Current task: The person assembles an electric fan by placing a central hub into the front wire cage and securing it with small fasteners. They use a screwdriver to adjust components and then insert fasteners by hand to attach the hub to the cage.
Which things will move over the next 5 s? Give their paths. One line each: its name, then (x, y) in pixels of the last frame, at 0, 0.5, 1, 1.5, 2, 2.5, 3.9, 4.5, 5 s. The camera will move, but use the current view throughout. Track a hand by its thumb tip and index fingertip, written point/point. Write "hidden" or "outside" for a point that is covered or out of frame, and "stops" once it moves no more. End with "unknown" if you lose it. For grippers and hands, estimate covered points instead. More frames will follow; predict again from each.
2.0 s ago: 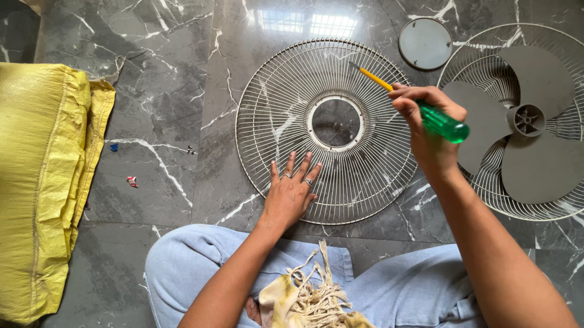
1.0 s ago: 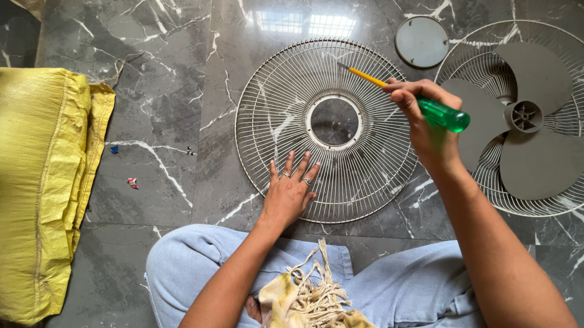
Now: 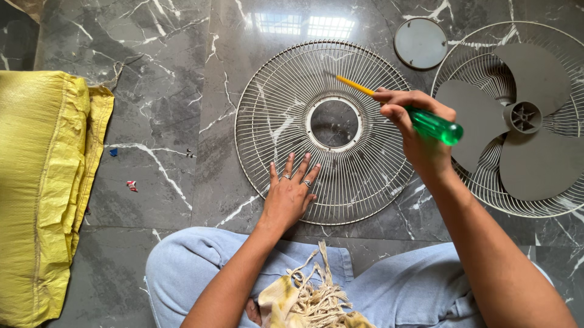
green-handled screwdriver with yellow shaft: (397, 107) (410, 102) (455, 105) (452, 108) (522, 114) (401, 122) (425, 144) (409, 130) hidden
white wire front fan cage: (331, 127) (331, 127) (331, 127) (331, 127) (331, 127) (331, 127) (316, 117) stops
left hand: (315, 197)/(319, 165) (314, 197)/(318, 166) (303, 181)/(283, 147) (302, 180)/(282, 146) (304, 181)/(283, 147) (309, 184)/(283, 148) (279, 165)/(267, 144) (277, 166)/(271, 145) (275, 165)/(276, 144)
right hand: (383, 106)/(381, 100) (395, 100)/(390, 99) (443, 84)/(431, 92) (431, 85)/(419, 101) (509, 84)/(498, 118) (371, 111)/(378, 126) (399, 139)/(416, 140) (404, 128)/(413, 122) (403, 139)/(413, 133)

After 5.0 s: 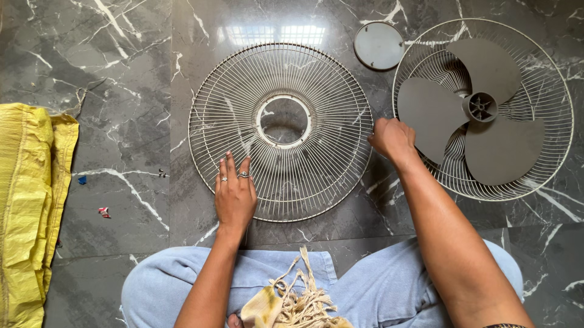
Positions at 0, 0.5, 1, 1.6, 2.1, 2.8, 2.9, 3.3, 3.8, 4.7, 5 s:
round grey hub cap: (379, 46) (379, 46) (379, 46) (378, 54) (371, 48) (285, 158) (281, 161) (285, 176) (283, 170) (288, 175) (275, 156)
left hand: (248, 177)/(246, 156) (247, 178)/(245, 157) (265, 174)/(255, 153) (263, 176)/(253, 157) (263, 177)/(254, 157) (265, 170)/(267, 159) (262, 171)/(259, 160) (260, 171)/(262, 166) (257, 170)/(259, 168) (265, 180)/(262, 174) (254, 170)/(254, 163)
right hand: (371, 139)/(380, 132) (378, 126)/(380, 125) (383, 109)/(383, 96) (376, 81)/(373, 76) (392, 41)/(400, 30) (320, 145)/(313, 140) (313, 152)/(310, 146) (311, 161)/(310, 157) (307, 159)/(305, 151) stops

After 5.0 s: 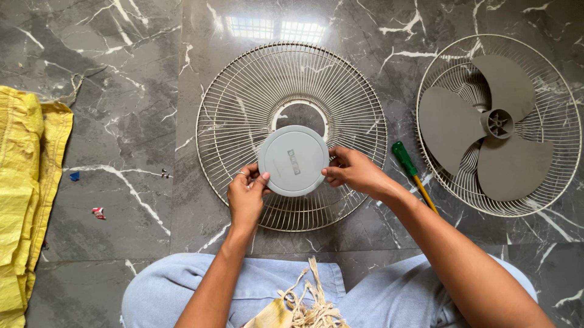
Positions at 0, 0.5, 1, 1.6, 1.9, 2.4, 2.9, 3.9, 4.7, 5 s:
round grey hub cap: (293, 160) (327, 100) (302, 124) stops
left hand: (267, 172)/(265, 165) (275, 173)/(267, 158) (275, 168)/(275, 164) (280, 169)/(267, 148) (307, 183)/(283, 145) (303, 194)/(287, 153) (302, 193)/(286, 158) (215, 162)/(195, 165) (230, 170)/(211, 177) (228, 170)/(218, 172)
right hand: (324, 170)/(323, 157) (356, 124)/(354, 113) (335, 135)/(338, 119) (351, 128)/(360, 120) (376, 126)/(406, 126) (371, 128)/(389, 136) (338, 129)/(356, 115) (306, 181)/(306, 136) (311, 175)/(313, 135) (311, 175)/(314, 132)

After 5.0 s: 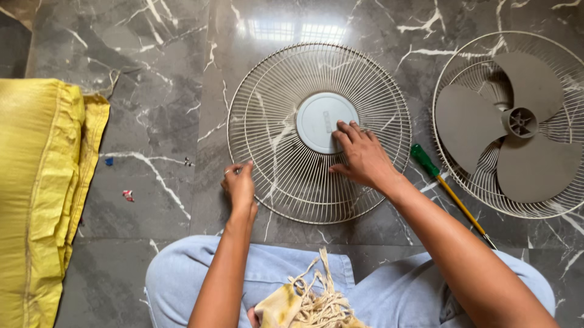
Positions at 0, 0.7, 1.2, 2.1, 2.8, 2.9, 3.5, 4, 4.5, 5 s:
white wire front fan cage: (324, 126) (337, 123) (330, 110) (343, 129) (325, 136) (320, 137) (312, 140) (323, 142) stops
round grey hub cap: (327, 122) (348, 114) (368, 107) (340, 130) (320, 134) (316, 137) (323, 145) stops
left hand: (251, 164)/(242, 165) (233, 154)/(245, 143) (302, 194)/(279, 138) (374, 263)/(391, 240) (338, 183)/(317, 152) (335, 183)/(315, 153) (260, 157)/(233, 146) (237, 159)/(214, 153) (233, 158)/(220, 152) (232, 162)/(222, 161)
right hand: (331, 171)/(336, 129) (333, 147)/(357, 113) (376, 126)/(365, 108) (390, 112)/(365, 118) (378, 131)/(370, 140) (383, 140)/(380, 149) (400, 126)/(423, 110) (424, 138)/(424, 133) (430, 140)/(429, 140) (425, 144)/(428, 139)

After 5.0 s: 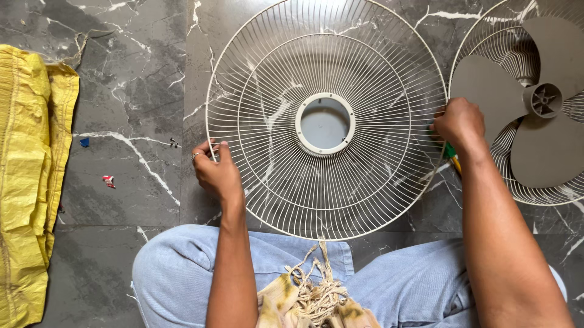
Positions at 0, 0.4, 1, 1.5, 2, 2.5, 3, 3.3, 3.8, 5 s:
left hand: (224, 145)/(214, 143) (219, 147)/(212, 147) (220, 151)/(213, 152) (219, 153)/(213, 154) (219, 157)/(214, 157) (221, 156)/(214, 156) (227, 162)/(220, 160) stops
right hand: (432, 125)/(436, 119) (428, 125)/(432, 119) (436, 125)/(435, 113) (435, 123)/(434, 112) (437, 122)/(436, 111) (439, 119)/(436, 108) (445, 119)/(442, 109) (447, 117)/(445, 109) (444, 115)/(443, 106) (440, 115)/(435, 103)

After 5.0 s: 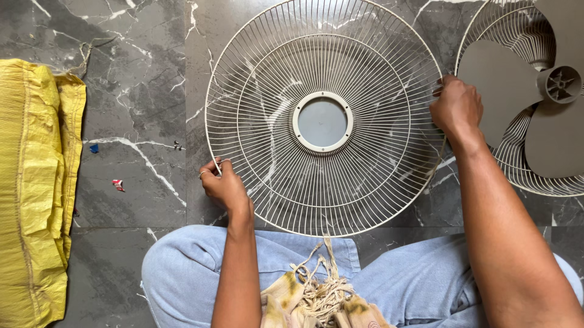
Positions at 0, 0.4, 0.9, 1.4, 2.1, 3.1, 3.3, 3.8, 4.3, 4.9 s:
left hand: (225, 163)/(220, 161) (223, 163)/(218, 161) (221, 163)/(217, 160) (218, 162)/(214, 161) (217, 162)/(213, 161) (217, 157)/(214, 156) (216, 156)/(213, 155) (217, 154)/(213, 154) stops
right hand: (444, 102)/(439, 90) (446, 100)/(438, 89) (442, 100)/(440, 91) (444, 105)/(441, 101) (446, 107)/(441, 108) stops

